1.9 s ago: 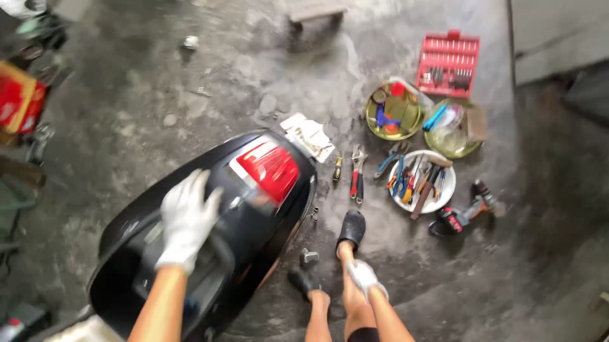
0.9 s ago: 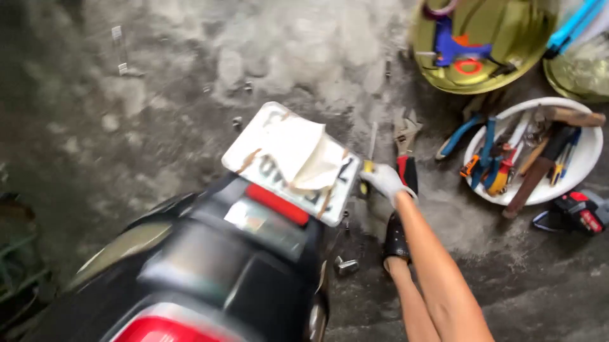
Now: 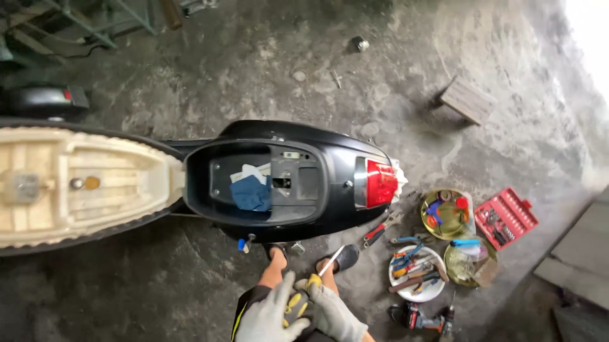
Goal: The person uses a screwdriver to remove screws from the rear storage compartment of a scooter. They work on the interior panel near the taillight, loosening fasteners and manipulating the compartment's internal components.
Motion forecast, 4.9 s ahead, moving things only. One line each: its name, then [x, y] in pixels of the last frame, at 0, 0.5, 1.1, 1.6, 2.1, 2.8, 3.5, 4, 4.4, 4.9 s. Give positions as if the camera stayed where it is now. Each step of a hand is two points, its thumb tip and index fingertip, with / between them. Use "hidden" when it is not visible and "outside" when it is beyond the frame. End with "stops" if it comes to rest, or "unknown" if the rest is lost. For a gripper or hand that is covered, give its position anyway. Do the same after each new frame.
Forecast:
yellow and black screwdriver: [313, 280] [235, 243] [214, 215] [265, 203] [269, 191] [279, 181] [273, 177] [276, 182] stops
left hand: [303, 324]/[289, 271] [221, 270]/[213, 245] [191, 221]/[195, 205] [260, 216]/[250, 200] [268, 199]/[261, 185] [285, 184]/[262, 186] [268, 183]/[275, 167] [269, 202]/[275, 171] [275, 170]/[254, 185] [275, 185]/[255, 184]
right hand: [316, 284]/[297, 284] [241, 242]/[228, 248] [218, 221]/[202, 225] [283, 196]/[274, 195] [283, 186]/[277, 186] [291, 178]/[267, 178] [276, 171]/[266, 179] [282, 178]/[269, 176] stops

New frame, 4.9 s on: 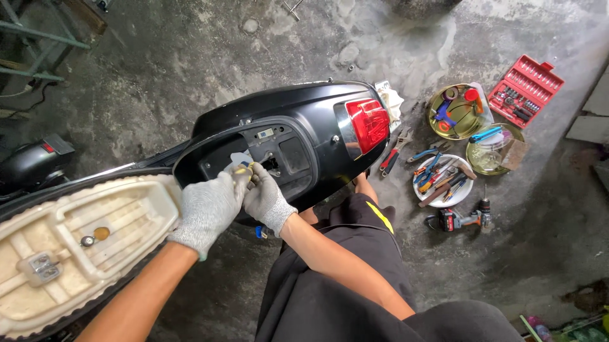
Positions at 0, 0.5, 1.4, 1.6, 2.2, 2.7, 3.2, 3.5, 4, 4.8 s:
left hand: [242, 182]/[223, 188] [241, 175]/[223, 185] [232, 190]/[233, 168] [238, 179]/[221, 192] [236, 179]/[229, 201] [242, 184]/[223, 185] [247, 194]/[225, 185] [237, 182]/[217, 189] [234, 179]/[227, 170] [230, 191]/[226, 167]

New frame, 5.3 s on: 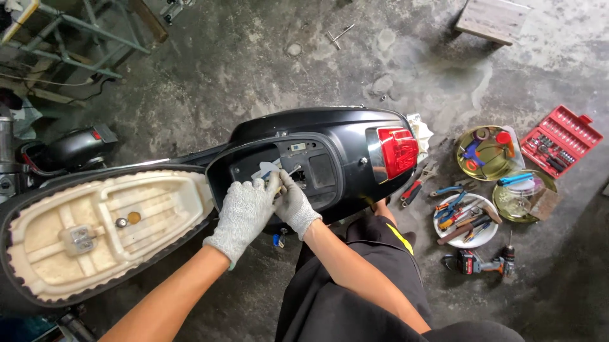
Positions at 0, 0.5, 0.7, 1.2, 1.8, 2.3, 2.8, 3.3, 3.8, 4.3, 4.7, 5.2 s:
yellow and black screwdriver: [279, 179] [276, 179] [278, 180] [273, 183] [255, 181] [264, 209] [289, 206] [288, 204] [286, 200] [287, 202] hidden hidden
left hand: [272, 199]/[269, 170] [278, 208]/[255, 178] [275, 197]/[255, 200] [274, 189]/[260, 203] [261, 183]/[250, 199] [267, 217]/[257, 226] [288, 218]/[273, 223] [286, 215]/[273, 214] [279, 219]/[279, 196] [290, 221]/[276, 192] [276, 199]/[264, 220] [275, 198]/[271, 204]
right hand: [283, 171]/[271, 174] [282, 177]/[270, 180] [290, 170]/[273, 175] [298, 182]/[303, 175] [298, 174]/[303, 165] [317, 173]/[323, 166] [300, 197]/[290, 199] [298, 196]/[289, 197] [298, 193]/[285, 195] [291, 190]/[280, 201] [294, 194]/[279, 200] [299, 183]/[286, 187]

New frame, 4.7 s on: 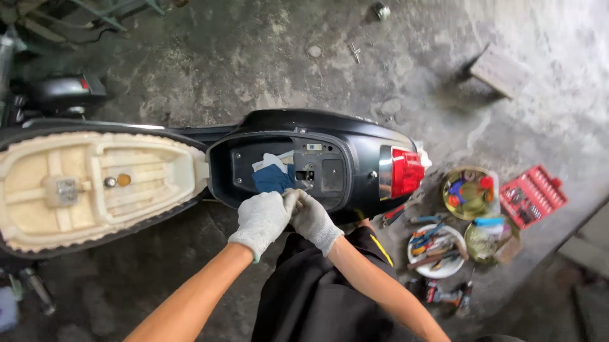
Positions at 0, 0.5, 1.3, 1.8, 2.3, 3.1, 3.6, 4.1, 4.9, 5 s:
left hand: [295, 195]/[277, 212] [296, 193]/[289, 198] [293, 196]/[291, 181] [291, 202]/[291, 178] [290, 195]/[286, 166] [284, 205]/[280, 192] [280, 211]/[278, 187] [286, 210]/[279, 186] [301, 195]/[301, 195] [299, 181]/[295, 192]
right hand: [303, 193]/[286, 195] [311, 183]/[297, 185] [304, 174]/[289, 175] [308, 175]/[298, 177] [291, 191]/[290, 178] [300, 200]/[289, 186] [291, 200]/[287, 189] [300, 203]/[294, 182] [293, 210]/[297, 181] [296, 211]/[302, 180]

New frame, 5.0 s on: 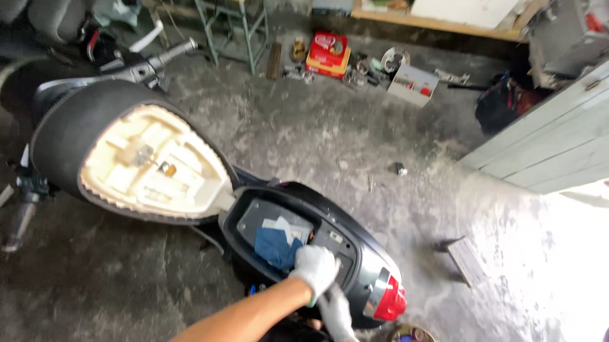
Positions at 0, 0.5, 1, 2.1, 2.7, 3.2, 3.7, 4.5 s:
yellow and black screwdriver: hidden hidden hidden hidden hidden hidden [314, 255] [235, 235]
left hand: [339, 261]/[327, 267] [323, 266]/[320, 264] [330, 255]/[309, 263] [311, 272]/[314, 256] [322, 268]/[326, 253] [321, 269]/[315, 250] [322, 261]/[304, 263] [225, 243]/[226, 248]
right hand: [322, 283]/[338, 261] [317, 266]/[316, 258] [312, 271]/[322, 258] [315, 270]/[313, 253] [317, 270]/[315, 262] [325, 266]/[321, 256] [315, 266]/[319, 263] [294, 254]/[293, 257]

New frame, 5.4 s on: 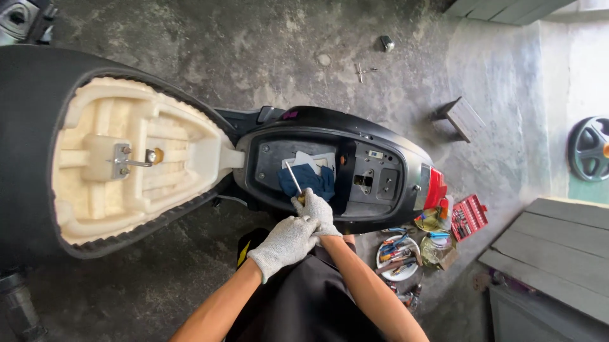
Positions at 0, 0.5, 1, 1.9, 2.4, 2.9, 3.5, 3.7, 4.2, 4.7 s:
yellow and black screwdriver: [300, 194] [306, 193] [309, 178] [317, 170] [308, 172] [274, 177] [259, 156] stops
left hand: [316, 239]/[313, 228] [318, 232]/[320, 226] [319, 228]/[308, 224] [327, 232]/[309, 219] [307, 230]/[304, 234] [282, 182]/[264, 166] [268, 158]/[257, 150] stops
right hand: [293, 201]/[304, 199] [301, 196]/[312, 195] [298, 178]/[305, 182] [307, 162]/[305, 165] [298, 166]/[295, 167] [279, 167]/[265, 173] [263, 161]/[257, 158] stops

